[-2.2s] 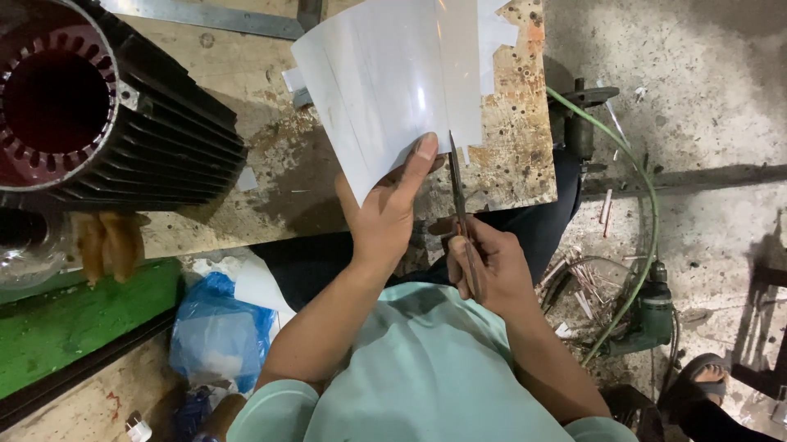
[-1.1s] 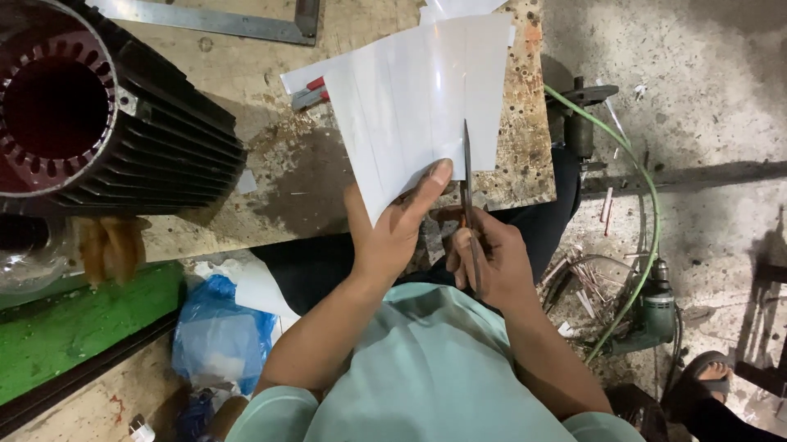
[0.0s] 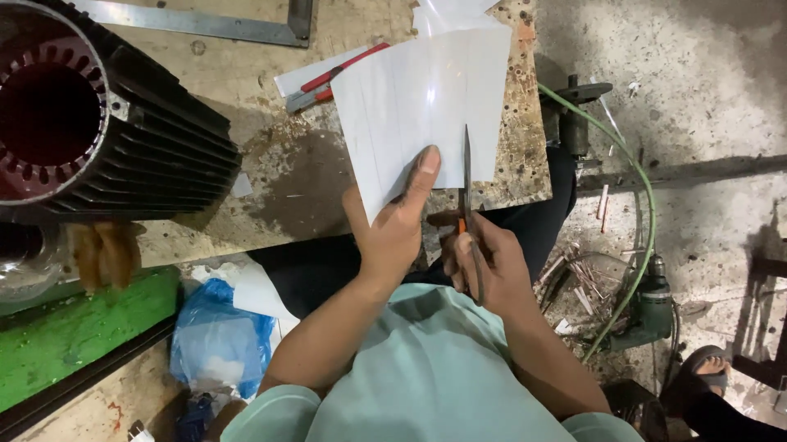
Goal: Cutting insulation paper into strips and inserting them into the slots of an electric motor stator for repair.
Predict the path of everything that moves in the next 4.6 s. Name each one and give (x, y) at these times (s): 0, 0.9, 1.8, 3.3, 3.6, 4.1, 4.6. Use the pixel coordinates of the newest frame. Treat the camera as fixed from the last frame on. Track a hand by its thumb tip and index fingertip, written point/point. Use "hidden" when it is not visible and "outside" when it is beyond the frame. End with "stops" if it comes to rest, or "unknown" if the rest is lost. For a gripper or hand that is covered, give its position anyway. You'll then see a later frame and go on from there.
white insulation paper sheet: (423, 113) (406, 118) (410, 140) (397, 161) (403, 171) (398, 175) (393, 180)
scissors: (467, 211) (458, 208) (460, 206) (449, 198) (454, 194) (447, 196) (444, 196)
left hand: (430, 155)/(427, 176) (425, 159)/(418, 187) (426, 178)/(419, 202) (422, 190)/(418, 204) (428, 197)/(423, 209) (423, 199)/(420, 218) (421, 197)/(416, 207)
right hand: (458, 233)/(442, 252) (446, 233)/(432, 247) (444, 227)/(434, 253) (420, 238)/(432, 243) (441, 213)/(427, 237) (428, 217)/(422, 246) (434, 212)/(420, 246)

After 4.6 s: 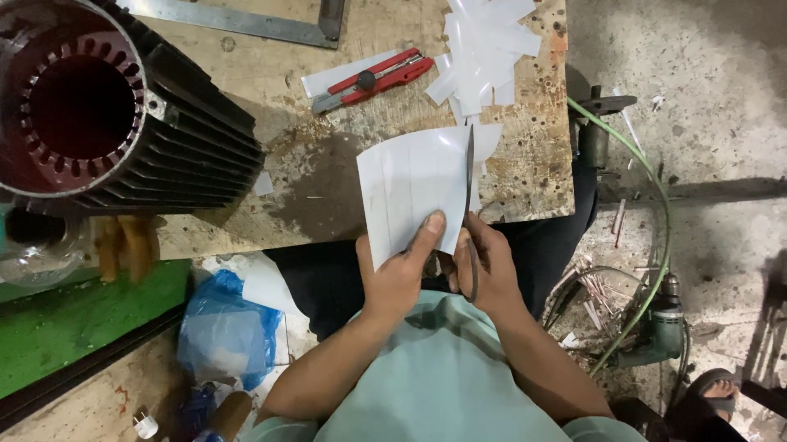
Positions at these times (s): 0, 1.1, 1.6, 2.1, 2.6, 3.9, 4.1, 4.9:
white insulation paper sheet: (418, 190) (407, 196) (396, 203) (394, 175) (403, 89) (426, 86) (424, 86) (430, 104)
scissors: (469, 209) (458, 213) (445, 224) (472, 211) (498, 227) (470, 231) stops
white paper strip: hidden (465, 173) (452, 193) (437, 114) stops
left hand: (446, 209)/(439, 218) (435, 222)/(432, 227) (421, 229)/(418, 226) (415, 214)/(418, 214) (435, 145)/(427, 151) (453, 163)/(432, 155) (451, 164)/(431, 152) (460, 185)/(440, 189)
right hand: (458, 225)/(440, 258) (452, 228)/(439, 254) (438, 242)/(436, 261) (457, 229)/(451, 256) (482, 242)/(463, 229) (464, 254)/(447, 270) (463, 253)/(446, 267) (462, 253)/(455, 274)

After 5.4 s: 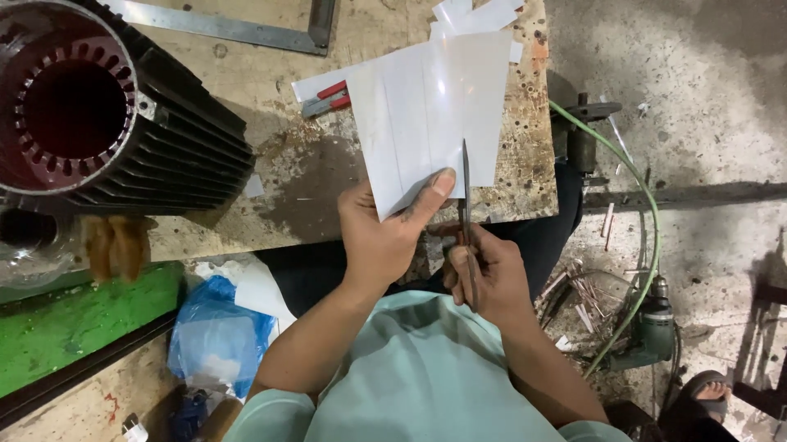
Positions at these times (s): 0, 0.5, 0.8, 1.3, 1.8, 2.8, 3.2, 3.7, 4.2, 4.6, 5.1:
white insulation paper sheet: (428, 117) (442, 128) (448, 133) (443, 141) (445, 153) (441, 176) (438, 186) (440, 193) (430, 194) (419, 206) (406, 213)
scissors: (467, 221) (470, 217) (477, 217) (475, 224) (479, 227) (477, 227) (476, 226) (476, 226) (469, 225) (466, 226) (451, 221)
white paper strip: hidden hidden hidden hidden hidden hidden hidden hidden hidden (474, 181) (457, 185)
left hand: (450, 186)/(428, 191) (462, 192)/(438, 196) (432, 210)/(380, 139) (457, 184)/(453, 149) (463, 196)/(456, 153) (458, 219)/(456, 178) (453, 227)/(441, 159) (456, 237)/(442, 165) (451, 239)/(436, 167) (446, 249)/(425, 177) (431, 252)/(415, 183)
right hand: (451, 243)/(442, 266) (457, 240)/(442, 252) (464, 236)/(450, 249) (464, 247)/(462, 272) (467, 249)/(460, 271) (464, 249)/(439, 241) (456, 263)/(451, 263) (458, 254)/(449, 272) (448, 243)/(430, 246) (438, 243)/(437, 263) (432, 245)/(426, 253)

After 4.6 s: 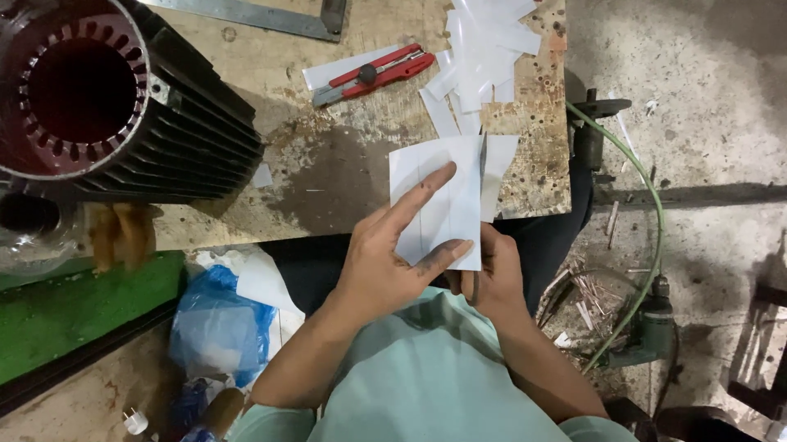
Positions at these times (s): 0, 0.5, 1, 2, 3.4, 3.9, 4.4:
white insulation paper sheet: (439, 200) (423, 207) (413, 187) (450, 84) (473, 119) (481, 133) (482, 132)
scissors: (481, 221) (465, 215) (475, 218) (485, 230) (487, 230) (492, 227) (492, 224)
white paper strip: (496, 176) (474, 178) (459, 69) stops
left hand: (466, 244)/(446, 170) (448, 247)/(434, 176) (429, 224)/(422, 176) (455, 159)/(440, 110) (474, 191)/(463, 145) (482, 202)/(473, 154) (479, 203)/(472, 154)
right hand: (452, 238)/(450, 258) (445, 239)/(438, 247) (442, 238)/(445, 248) (479, 251)/(472, 264) (477, 255)/(455, 244) (479, 253)/(462, 249) (478, 246)/(462, 230)

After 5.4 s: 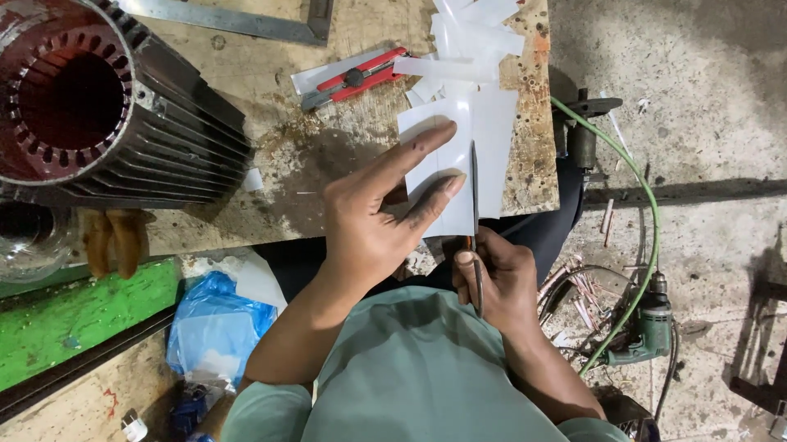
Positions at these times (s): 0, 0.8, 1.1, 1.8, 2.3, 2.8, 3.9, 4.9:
white insulation paper sheet: (455, 160) (462, 178) (454, 190) (421, 198) (412, 202) (414, 191) (460, 84) (455, 82)
scissors: (475, 227) (480, 227) (480, 223) (455, 214) (440, 215) (459, 207) (468, 222) (466, 231)
white paper strip: hidden hidden hidden (449, 167) (439, 172) (418, 124) stops
left hand: (455, 180)/(446, 136) (462, 198)/(453, 153) (459, 207)/(455, 164) (436, 212)/(430, 168) (423, 209)/(419, 169) (418, 204)/(421, 164) (452, 167)/(445, 136) (449, 170)/(442, 140)
right hand: (461, 252)/(460, 269) (461, 252)/(459, 262) (461, 267)/(448, 254) (442, 264)/(429, 238) (432, 258)/(420, 224) (430, 238)/(438, 226) (460, 241)/(444, 252) (461, 251)/(441, 263)

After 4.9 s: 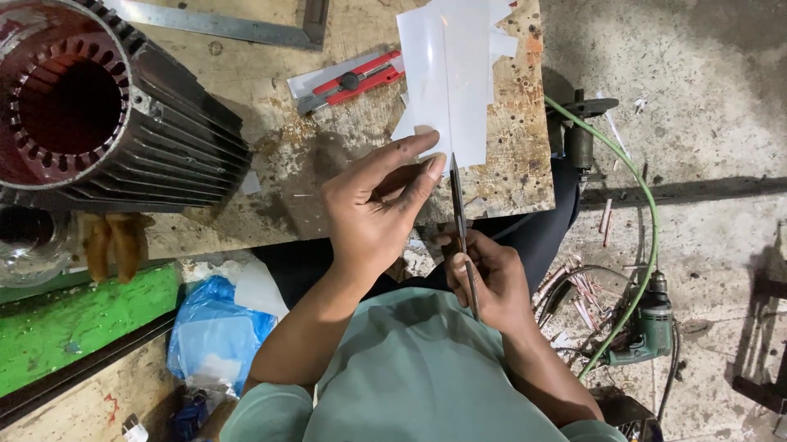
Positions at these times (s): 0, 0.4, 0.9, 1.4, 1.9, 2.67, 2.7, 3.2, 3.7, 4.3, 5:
white insulation paper sheet: (445, 83) (442, 84) (451, 94) (450, 94) (465, 109) (456, 141) (456, 141) (455, 143) (461, 157) (462, 170) (459, 178)
left hand: (441, 169)/(433, 140) (437, 169)/(429, 140) (443, 175)/(437, 144) (445, 180)/(439, 149) (455, 188)/(451, 155) (448, 167)/(433, 126) (449, 167)/(433, 125) (446, 171)/(430, 125) (451, 181)/(442, 139) (454, 193)/(446, 152) (452, 206)/(444, 164)
right hand: (456, 250)/(437, 262) (453, 253)/(436, 266) (457, 253)/(437, 258) (455, 253)/(440, 254) (458, 246)/(440, 246) (458, 258)/(439, 241) (457, 258)/(438, 241) (455, 259)/(440, 242) (456, 253)/(458, 273) stops

